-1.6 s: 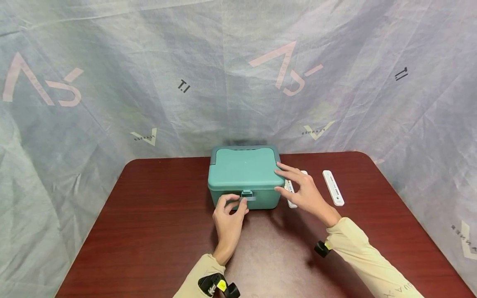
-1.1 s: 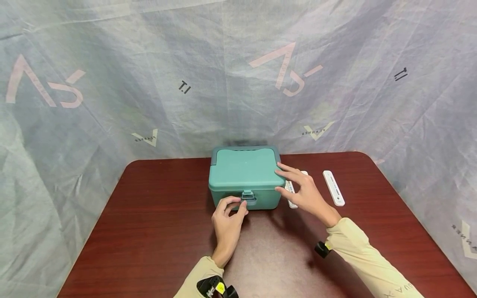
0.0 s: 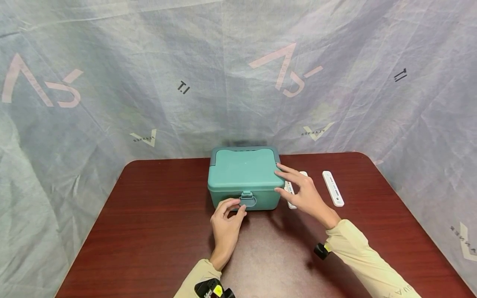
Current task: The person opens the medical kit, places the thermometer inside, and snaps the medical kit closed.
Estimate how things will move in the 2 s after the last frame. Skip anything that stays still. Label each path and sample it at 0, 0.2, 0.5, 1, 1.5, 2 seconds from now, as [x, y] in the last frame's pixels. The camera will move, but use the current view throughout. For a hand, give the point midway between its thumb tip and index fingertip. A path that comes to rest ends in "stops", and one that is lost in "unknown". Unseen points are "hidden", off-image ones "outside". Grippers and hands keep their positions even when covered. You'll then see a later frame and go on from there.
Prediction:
left hand: [244, 205] [243, 205] [243, 204] [229, 202] [213, 187] [218, 185]

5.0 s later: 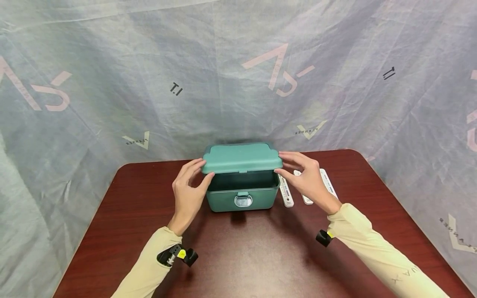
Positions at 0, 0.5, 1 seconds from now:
left hand: [210, 168] [209, 164] [207, 159]

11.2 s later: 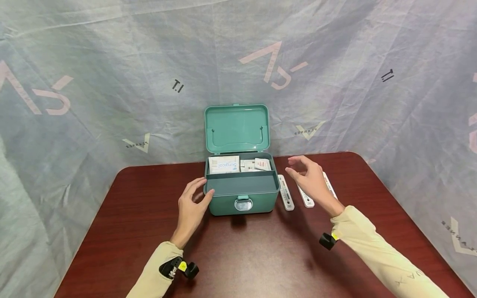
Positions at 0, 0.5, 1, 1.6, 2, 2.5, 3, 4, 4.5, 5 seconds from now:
right hand: [288, 165] [289, 170] [290, 177] [291, 185] [289, 191] [290, 195] [289, 200] [292, 203] [294, 203] [295, 199]

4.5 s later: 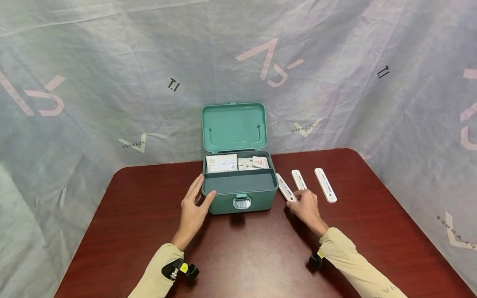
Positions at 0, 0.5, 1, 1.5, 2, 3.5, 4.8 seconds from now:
white thermometer case: [286, 189] [287, 185] [288, 181] [289, 176] [289, 172] [285, 164] [268, 165]
right hand: [292, 200] [294, 196] [297, 191] [299, 187] [299, 183] [298, 175] [283, 173]

